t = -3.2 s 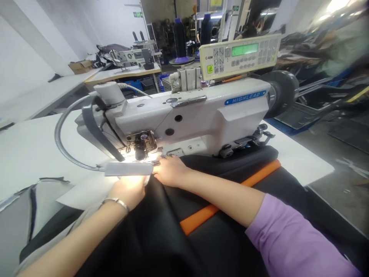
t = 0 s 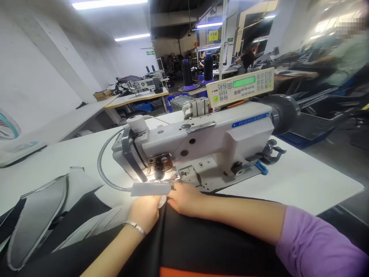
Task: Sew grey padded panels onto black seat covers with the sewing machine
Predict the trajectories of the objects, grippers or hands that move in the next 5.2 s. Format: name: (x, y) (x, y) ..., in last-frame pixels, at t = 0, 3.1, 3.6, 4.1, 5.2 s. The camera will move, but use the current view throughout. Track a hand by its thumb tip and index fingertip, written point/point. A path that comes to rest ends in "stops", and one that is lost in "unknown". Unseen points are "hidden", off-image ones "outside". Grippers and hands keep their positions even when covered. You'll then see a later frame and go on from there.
black seat cover with orange stripe and grey backing: (156, 242) (92, 241) (100, 228) (102, 235) (100, 223)
left hand: (152, 205)/(161, 195) (141, 189)/(142, 194) (146, 202)/(152, 199) (148, 204)/(153, 202) (152, 194)/(158, 193)
right hand: (168, 201)/(168, 197) (161, 205)/(160, 206) (164, 221)/(162, 208) (163, 223)/(161, 208) (158, 220)/(153, 203)

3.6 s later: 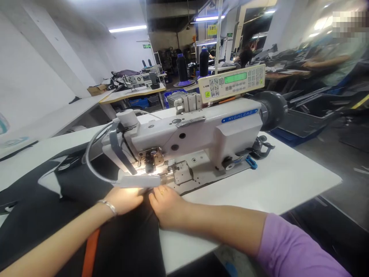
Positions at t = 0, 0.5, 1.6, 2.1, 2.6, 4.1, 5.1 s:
black seat cover with orange stripe and grey backing: (92, 219) (94, 225) (92, 214) (88, 225) (79, 230) (88, 218) (91, 209)
left hand: (138, 195)/(144, 192) (141, 197)/(146, 195) (144, 187)/(151, 186) (126, 179)/(121, 176) unknown
right hand: (156, 212)/(154, 201) (155, 215)/(153, 201) (150, 211)/(145, 196) (147, 237)/(138, 217) (148, 245)/(149, 241) (151, 243)/(151, 241) (146, 239)/(148, 234)

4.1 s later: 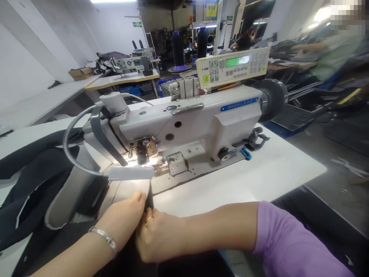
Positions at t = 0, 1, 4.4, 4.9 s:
black seat cover with orange stripe and grey backing: (75, 212) (75, 201) (27, 152) (27, 152)
left hand: (130, 209)/(141, 207) (141, 187)/(148, 186) unknown

